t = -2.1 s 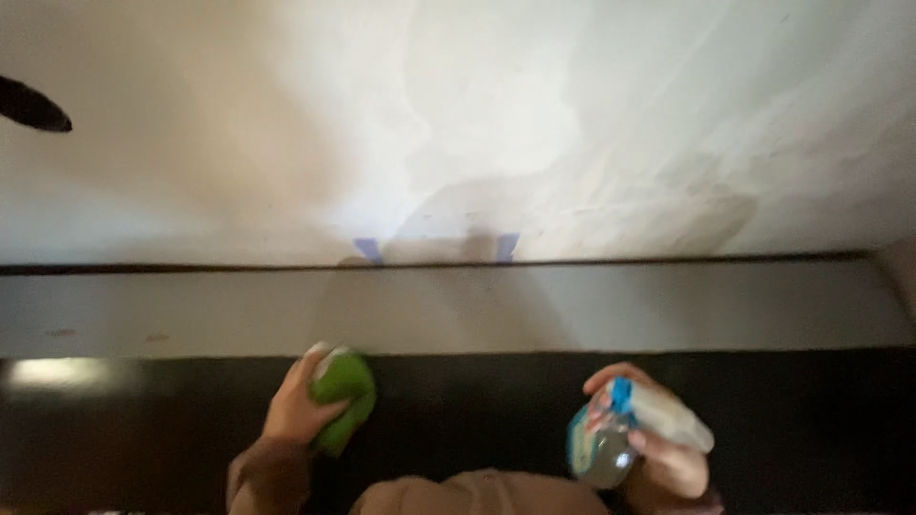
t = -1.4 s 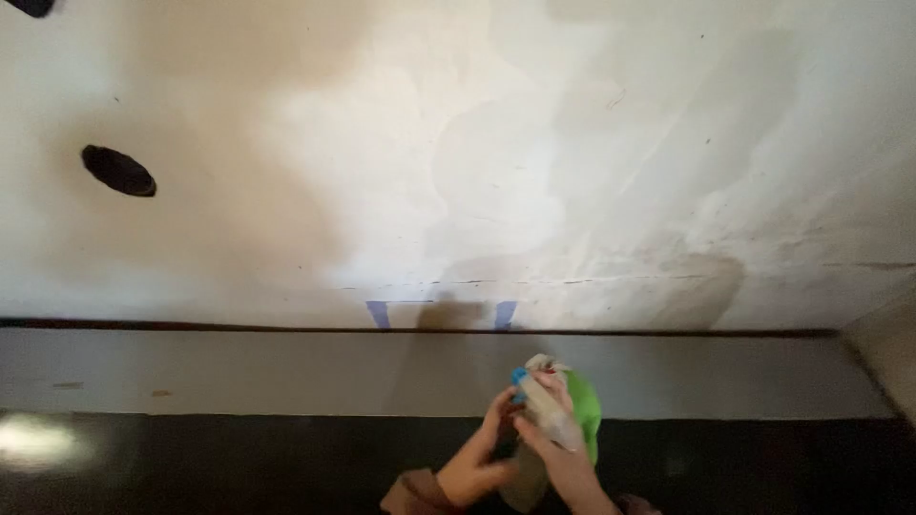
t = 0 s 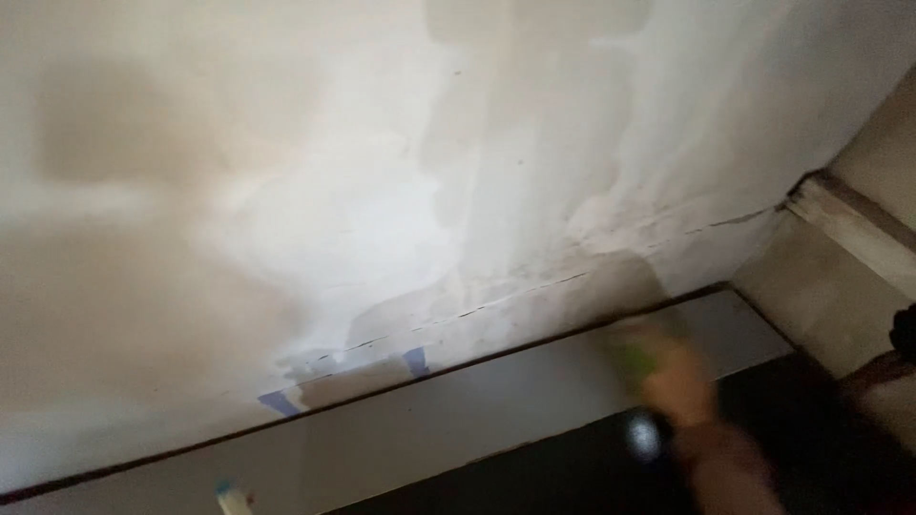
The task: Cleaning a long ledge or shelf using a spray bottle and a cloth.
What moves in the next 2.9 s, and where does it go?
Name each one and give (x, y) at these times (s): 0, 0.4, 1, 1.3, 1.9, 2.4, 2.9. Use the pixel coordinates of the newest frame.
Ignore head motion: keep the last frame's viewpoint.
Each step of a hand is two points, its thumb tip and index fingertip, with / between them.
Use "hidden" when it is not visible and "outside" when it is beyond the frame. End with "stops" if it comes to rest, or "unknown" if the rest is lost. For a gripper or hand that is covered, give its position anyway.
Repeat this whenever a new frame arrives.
clear spray bottle with blue nozzle: hidden (360, 468) outside (416, 461) (329, 505) (351, 480) (356, 481)
green cloth with white floral patch: (638, 358) (551, 372) (746, 359) (581, 384) (773, 453) outside (698, 359)
right hand: (630, 367)/(628, 343) (551, 388)/(544, 369) (725, 364)/(756, 341) (592, 408)/(590, 374) (763, 457)/(776, 419) outside (686, 368)/(706, 340)

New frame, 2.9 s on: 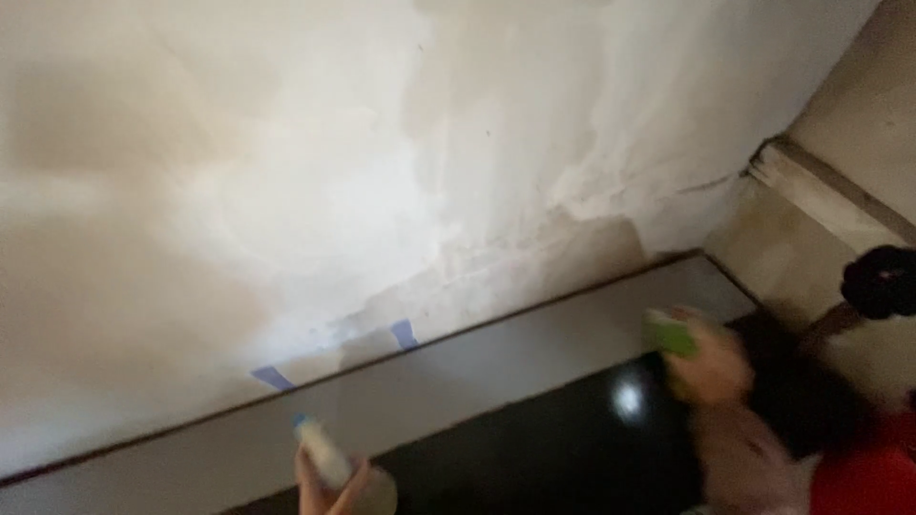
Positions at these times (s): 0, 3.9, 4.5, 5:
clear spray bottle with blue nozzle: (341, 472) outside outside outside
green cloth with white floral patch: (673, 340) outside outside outside
left hand: (359, 504)/(326, 461) outside outside/(219, 489) (284, 510)/(259, 503)
right hand: (660, 349)/(680, 321) outside outside/(170, 514) outside

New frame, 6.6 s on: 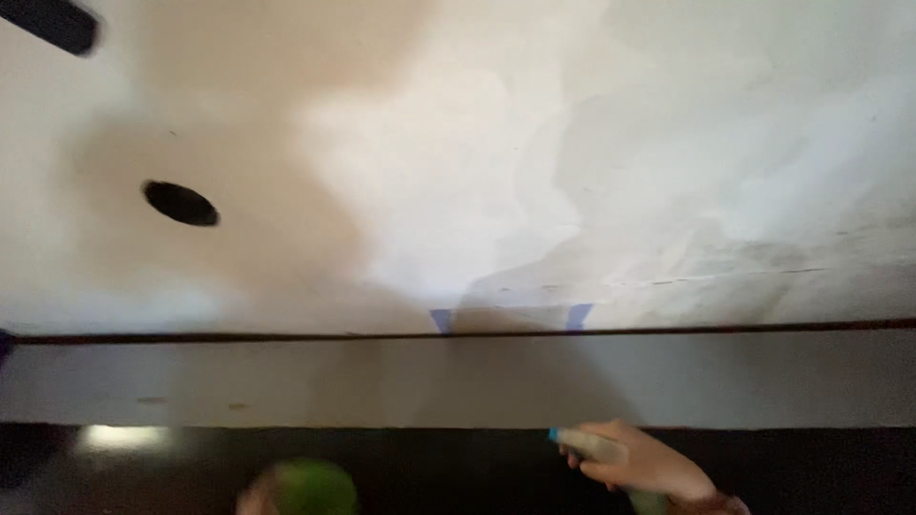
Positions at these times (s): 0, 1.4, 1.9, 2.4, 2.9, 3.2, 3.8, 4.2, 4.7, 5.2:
clear spray bottle with blue nozzle: (613, 458) (719, 455) (762, 472) (748, 470) outside (897, 498) outside (839, 490) (564, 422) (600, 424)
green cloth with white floral patch: hidden (410, 347) (496, 485) (424, 346) (589, 480) (471, 468) (855, 495) outside (798, 486) (704, 451)
right hand: (581, 466)/(561, 453) (684, 437)/(661, 409) (725, 460)/(708, 430) (718, 450)/(697, 420) (829, 495)/(809, 450) (871, 474)/(844, 428) outside (822, 473)/(807, 434) (749, 488)/(780, 425) (682, 453)/(685, 421)

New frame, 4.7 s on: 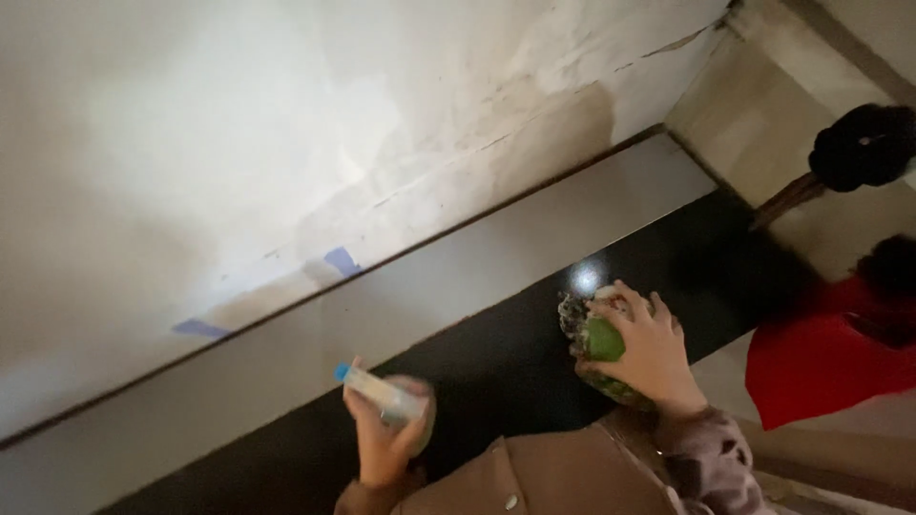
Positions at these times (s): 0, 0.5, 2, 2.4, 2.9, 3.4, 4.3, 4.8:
clear spray bottle with blue nozzle: (394, 403) (425, 388) (332, 422) (349, 415) (301, 502) (422, 377) outside outside
green cloth with white floral patch: (608, 343) (541, 349) (653, 261) (425, 281) (595, 284) (496, 256) (289, 449) (261, 457)
left hand: (427, 404)/(363, 357) (444, 383)/(400, 327) (370, 406)/(333, 373) (360, 403)/(325, 366) (303, 475)/(276, 438) (446, 345)/(450, 334) (45, 511)/outside (106, 487)/outside
right hand: (576, 366)/(580, 297) (527, 360)/(521, 330) (627, 249)/(631, 221) (425, 297)/(415, 278) (576, 274)/(582, 243) (488, 252)/(493, 223) (277, 480)/(246, 476) (306, 472)/(254, 453)

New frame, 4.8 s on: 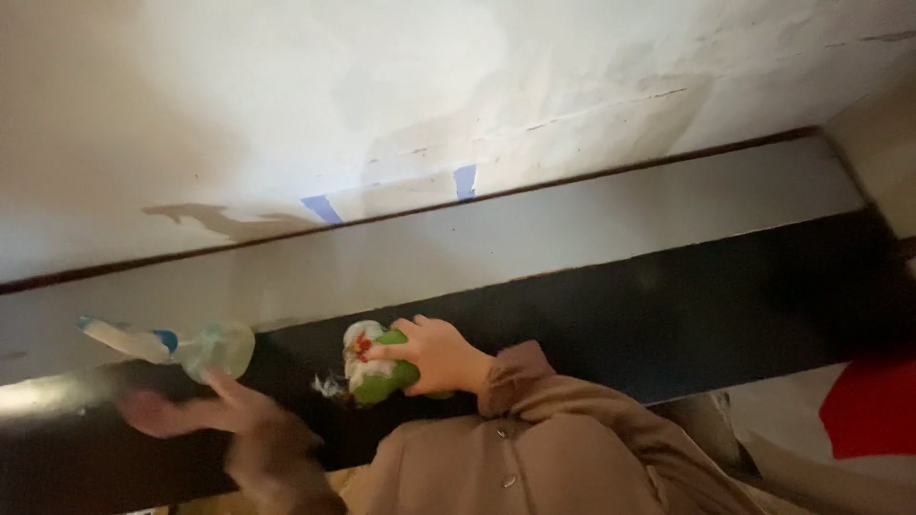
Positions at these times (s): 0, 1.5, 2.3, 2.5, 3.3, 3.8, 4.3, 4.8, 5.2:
green cloth with white floral patch: (378, 363) (467, 385) (424, 264) (367, 325) (797, 208) (779, 190) (579, 209) (376, 283) (393, 375)
left hand: (235, 343)/(154, 371) (471, 410)/(457, 344) (406, 275)/(410, 241) (356, 339)/(350, 301) (744, 226)/(779, 184) (778, 211)/(753, 167) (597, 219)/(581, 180) (388, 289)/(358, 259) (408, 394)/(373, 347)
right hand: (407, 392)/(368, 357) (490, 406)/(458, 349) (435, 291)/(431, 238) (390, 350)/(365, 292) (782, 230)/(834, 184) (752, 206)/(800, 175) (567, 248)/(591, 187) (394, 326)/(376, 261) (430, 412)/(393, 358)

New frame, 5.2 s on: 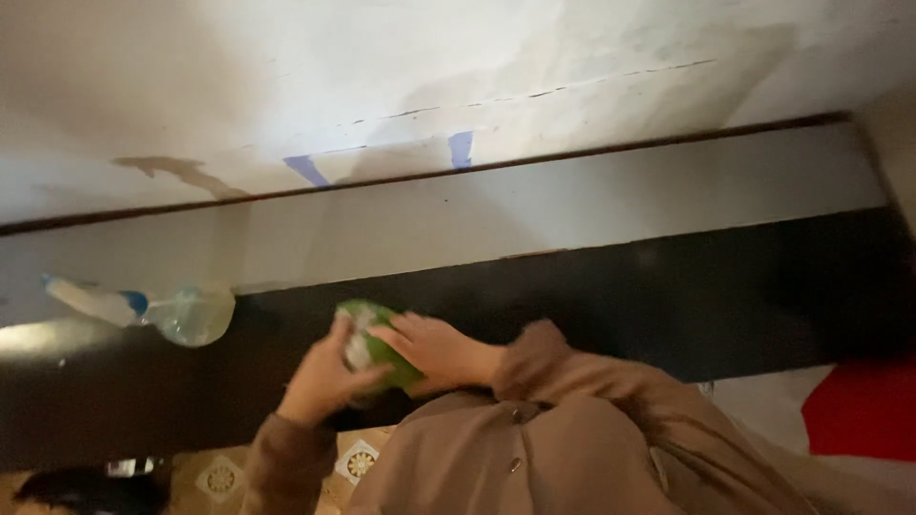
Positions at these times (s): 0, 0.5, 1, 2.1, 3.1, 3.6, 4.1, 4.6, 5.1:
green cloth with white floral patch: (372, 343) (600, 313) (862, 317) (526, 197) (619, 262) (383, 227) (407, 362) (358, 219) (407, 313)
left hand: (385, 364)/(354, 314) (601, 347)/(607, 282) (815, 331)/(869, 299) (485, 210)/(505, 181) (610, 280)/(646, 235) (379, 237)/(376, 198) (412, 380)/(396, 342) (359, 244)/(352, 196) (404, 323)/(397, 287)
right hand: (408, 384)/(373, 327) (604, 358)/(618, 299) (848, 358)/(908, 311) (534, 235)/(551, 173) (620, 287)/(643, 230) (404, 241)/(387, 193) (447, 363)/(402, 322) (391, 240)/(372, 180) (437, 325)/(417, 274)

